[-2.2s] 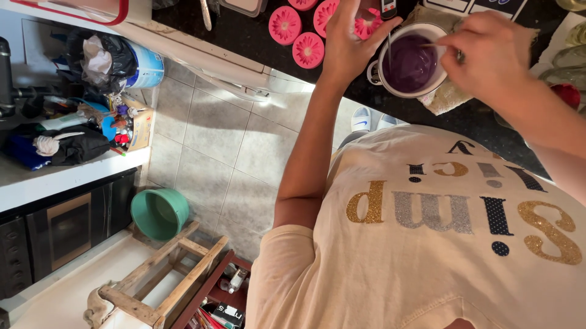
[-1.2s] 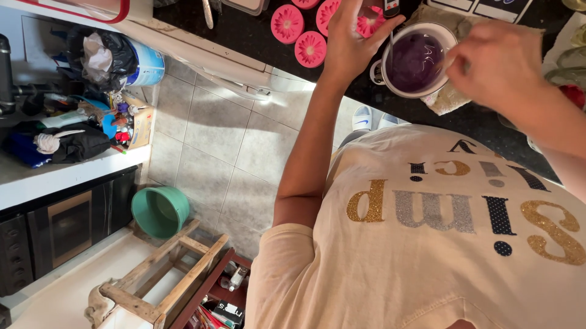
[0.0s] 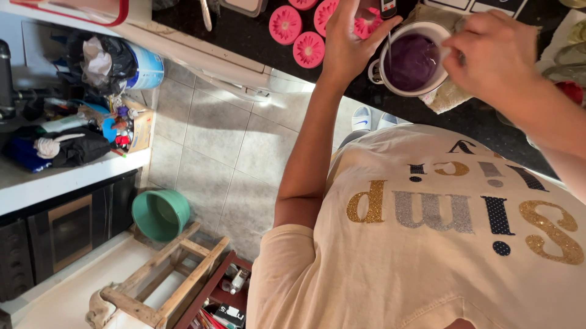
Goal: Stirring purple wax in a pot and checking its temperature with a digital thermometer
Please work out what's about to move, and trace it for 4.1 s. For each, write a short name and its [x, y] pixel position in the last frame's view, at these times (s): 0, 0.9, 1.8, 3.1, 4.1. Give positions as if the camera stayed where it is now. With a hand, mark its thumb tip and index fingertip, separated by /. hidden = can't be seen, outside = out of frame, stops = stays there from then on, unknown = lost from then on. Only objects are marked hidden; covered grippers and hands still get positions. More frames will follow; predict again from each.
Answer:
wooden stirring stick: [440, 44] [416, 72] [435, 46] [423, 77] [419, 56]
right hand: [450, 43]/[441, 39] [431, 74]/[418, 71] [448, 41]/[436, 38] [434, 74]/[424, 72] [432, 55]/[417, 52]

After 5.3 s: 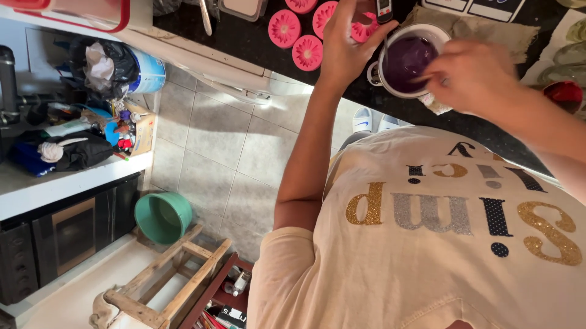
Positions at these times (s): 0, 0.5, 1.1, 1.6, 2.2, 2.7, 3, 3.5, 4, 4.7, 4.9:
wooden stirring stick: [422, 79] [433, 47] [414, 75] [440, 62] [413, 77] [434, 76] [416, 77] [439, 57] [417, 52] [431, 45] [418, 79]
left hand: [394, 24]/outside [395, 25]/outside [394, 25]/[374, 1] [394, 27]/outside [395, 24]/[376, 3] [395, 24]/outside [397, 24]/[377, 0] [396, 26]/outside [398, 26]/outside [399, 24]/[381, 2] [398, 24]/[379, 10]
right hand: [433, 73]/[422, 73] [444, 49]/[434, 46] [423, 77]/[415, 73] [450, 52]/[444, 54] [423, 78]/[413, 75] [449, 64]/[440, 70] [426, 79]/[418, 73] [451, 51]/[445, 51] [429, 56]/[418, 50] [442, 44]/[431, 40] [431, 75]/[420, 74]

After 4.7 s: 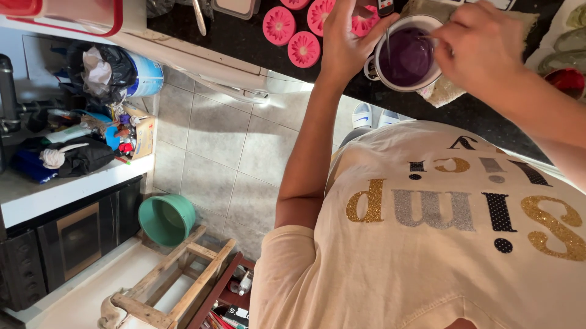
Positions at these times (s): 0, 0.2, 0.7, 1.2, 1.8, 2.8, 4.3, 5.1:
wooden stirring stick: [428, 37] [416, 71] [422, 79] [414, 77] [427, 57] [434, 64] [410, 54] [430, 68]
right hand: [440, 34]/[429, 31] [429, 67]/[419, 66] [436, 78]/[427, 77] [424, 76]/[418, 73] [439, 51]/[433, 46] [444, 52]/[440, 57] [424, 56]/[413, 52] [444, 47]/[436, 58]

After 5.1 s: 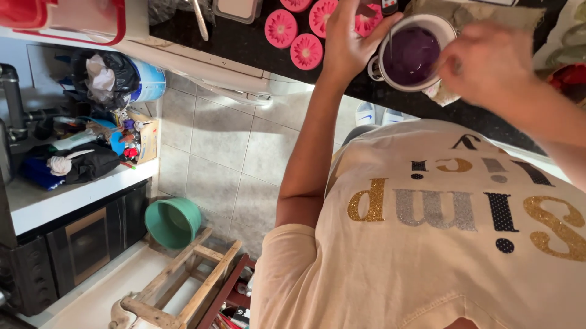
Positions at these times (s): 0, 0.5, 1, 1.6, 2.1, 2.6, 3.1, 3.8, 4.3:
wooden stirring stick: [436, 67] [418, 52] [429, 71] [413, 56] [436, 57] [418, 50] [430, 68] [427, 69] [429, 44]
right hand: [450, 46]/[441, 57] [433, 50]/[422, 47] [446, 56]/[434, 59] [429, 57]/[415, 54] [449, 47]/[443, 54] [435, 49]/[418, 47] [445, 56]/[436, 61] [438, 61]/[430, 57] [441, 40]/[429, 37]

